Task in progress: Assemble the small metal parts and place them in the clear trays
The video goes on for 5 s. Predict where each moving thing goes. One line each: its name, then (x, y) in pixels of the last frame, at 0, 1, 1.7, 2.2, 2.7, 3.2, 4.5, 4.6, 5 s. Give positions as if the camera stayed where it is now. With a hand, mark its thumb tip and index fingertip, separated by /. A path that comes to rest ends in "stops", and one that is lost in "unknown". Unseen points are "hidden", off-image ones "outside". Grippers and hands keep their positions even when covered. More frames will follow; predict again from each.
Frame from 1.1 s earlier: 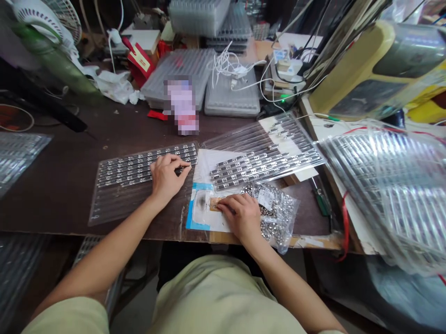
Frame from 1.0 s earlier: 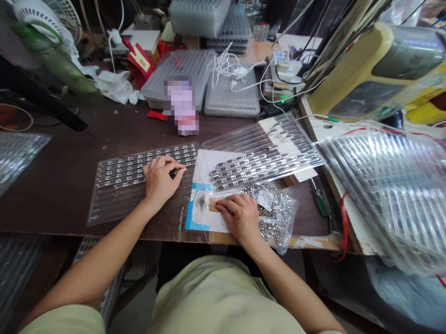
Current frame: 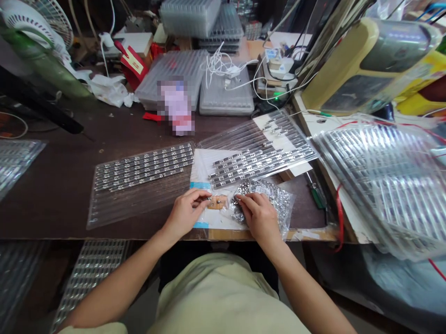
small metal clasp: (206, 199) (214, 204) (205, 195) (220, 202) (221, 203) (180, 169) hidden hidden hidden
small metal clasp: hidden hidden hidden hidden hidden hidden (212, 202) (212, 202) (205, 196)
left hand: (208, 201)/(211, 196) (217, 203)/(220, 200) (210, 195)/(212, 193) (226, 204)/(228, 199) (224, 201)/(227, 198) (187, 167)/(188, 167) (221, 204)/(220, 200) (221, 204)/(220, 201) (212, 197)/(212, 195)
right hand: (241, 201)/(236, 198) (239, 204)/(236, 204) (240, 206)/(240, 193) (245, 198)/(242, 195) (248, 198)/(244, 195) (217, 202)/(216, 201) (243, 202)/(237, 199) (243, 202)/(237, 199) (219, 201)/(219, 201)

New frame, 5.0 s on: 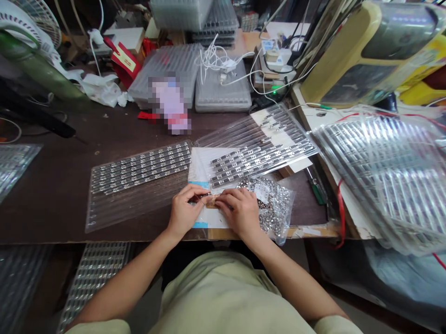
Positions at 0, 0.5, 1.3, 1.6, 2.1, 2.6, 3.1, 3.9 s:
small metal clasp: (203, 196) (220, 201) (201, 181) (183, 163) (183, 165) hidden hidden hidden
small metal clasp: hidden hidden hidden hidden hidden (206, 161) (196, 190) (213, 201)
left hand: (210, 196)/(211, 194) (224, 202)/(225, 198) (211, 179)/(209, 177) (189, 163)/(189, 162) (189, 164)/(189, 165) (207, 160)/(207, 162) (201, 189)/(204, 184) (221, 203)/(219, 199)
right hand: (217, 200)/(218, 200) (238, 200)/(238, 198) (236, 200)/(233, 198) (216, 202)/(219, 202) (226, 200)/(224, 193) (242, 199)/(242, 200) (241, 200)/(236, 201) (236, 203)/(231, 201)

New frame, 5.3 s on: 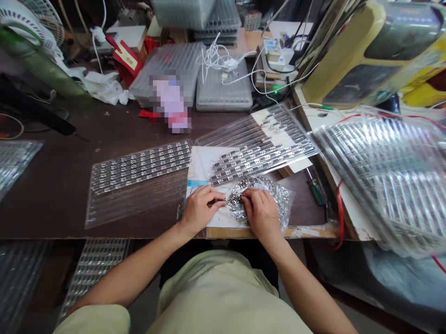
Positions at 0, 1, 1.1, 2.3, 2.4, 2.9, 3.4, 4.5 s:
small metal clasp: (220, 200) (183, 163) hidden hidden hidden hidden hidden hidden
small metal clasp: hidden hidden hidden (209, 200) (209, 200) (208, 199) (200, 193) (218, 201)
left hand: (225, 200)/(226, 197) (186, 163)/(190, 161) (198, 163)/(201, 162) (215, 201)/(217, 196) (215, 201)/(218, 197) (213, 198)/(215, 195) (206, 194)/(208, 191) (225, 201)/(226, 197)
right hand: (244, 196)/(243, 197) (219, 202)/(222, 202) (216, 201)/(216, 200) (243, 198)/(241, 200) (243, 200)/(242, 204) (239, 197)/(234, 197) (212, 199)/(212, 199) (242, 197)/(237, 194)

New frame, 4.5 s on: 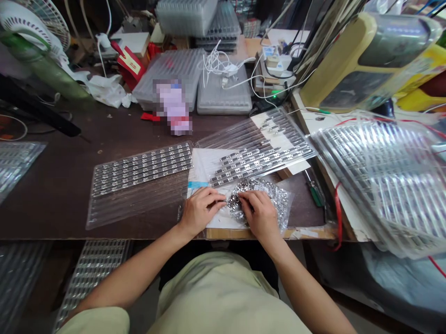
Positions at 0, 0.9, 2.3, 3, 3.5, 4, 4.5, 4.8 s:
clear plastic bag of small metal parts: (263, 201) (263, 201) (256, 206) (264, 202) stops
small metal clasp: (219, 201) (166, 177) (161, 180) stops
small metal clasp: hidden hidden hidden (212, 184) (201, 195) (211, 201) (213, 202) (203, 193)
left hand: (226, 202)/(227, 198) (174, 175)/(173, 174) (237, 215)/(235, 214) (209, 183)/(210, 183) (203, 196)/(206, 194) (214, 202)/(217, 198) (216, 203)/(218, 200) (205, 194)/(207, 191)
right hand: (243, 198)/(238, 195) (215, 201)/(214, 200) (266, 189)/(265, 192) (239, 199)/(239, 198) (244, 197)/(237, 192) (234, 198)/(230, 196) (231, 198)/(229, 197) (214, 200)/(214, 199)

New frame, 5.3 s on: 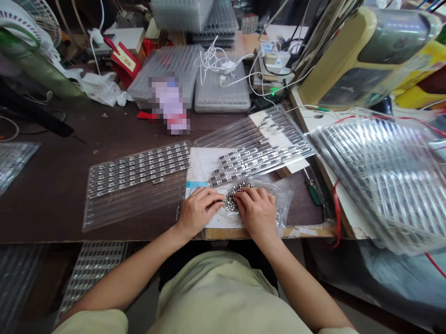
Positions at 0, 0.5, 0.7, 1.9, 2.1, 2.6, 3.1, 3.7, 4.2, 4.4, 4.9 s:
small metal clasp: (217, 201) (217, 202) (197, 185) (169, 176) (169, 176) (169, 176) (169, 176) (169, 176) hidden hidden hidden
small metal clasp: hidden hidden hidden (202, 195) (209, 201) (209, 202) (202, 194) (218, 201) (193, 182) (169, 175) hidden
left hand: (222, 202)/(224, 198) (224, 204)/(226, 201) (205, 185)/(206, 183) (207, 199)/(210, 193) (215, 203)/(216, 199) (215, 202)/(216, 200) (207, 195)/(209, 193) (224, 203)/(226, 198) (201, 181)/(203, 179) (175, 173)/(175, 172) (216, 170)/(214, 171)
right hand: (236, 196)/(236, 197) (242, 195)/(235, 190) (227, 199)/(226, 199) (238, 197)/(235, 195) (240, 198)/(234, 195) (233, 199)/(230, 198) (219, 199)/(218, 191) (235, 198)/(235, 198) (227, 200)/(227, 199) (214, 201)/(219, 202) (221, 200)/(222, 191)

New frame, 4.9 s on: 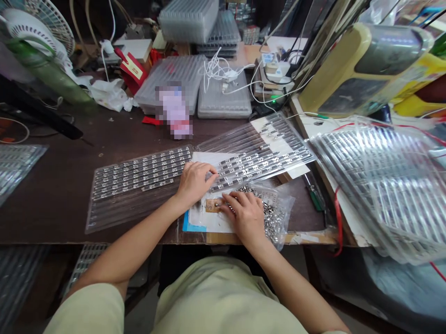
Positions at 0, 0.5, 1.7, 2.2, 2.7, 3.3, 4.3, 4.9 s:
small metal clasp: (213, 175) (204, 201) (205, 197) (221, 203) (219, 205) (168, 179) hidden hidden
small metal clasp: hidden hidden hidden hidden hidden hidden (203, 200) (211, 205)
left hand: (218, 174)/(216, 175) (209, 202)/(211, 199) (208, 198)/(210, 196) (224, 204)/(225, 201) (225, 206)/(228, 202) (174, 177)/(174, 175) (209, 201)/(211, 195) (217, 207)/(219, 202)
right hand: (222, 204)/(223, 195) (236, 201)/(236, 201) (221, 200)/(221, 196) (232, 198)/(233, 201) (243, 201)/(236, 197) (216, 203)/(215, 202) (237, 205)/(237, 204) (238, 202)/(236, 201)

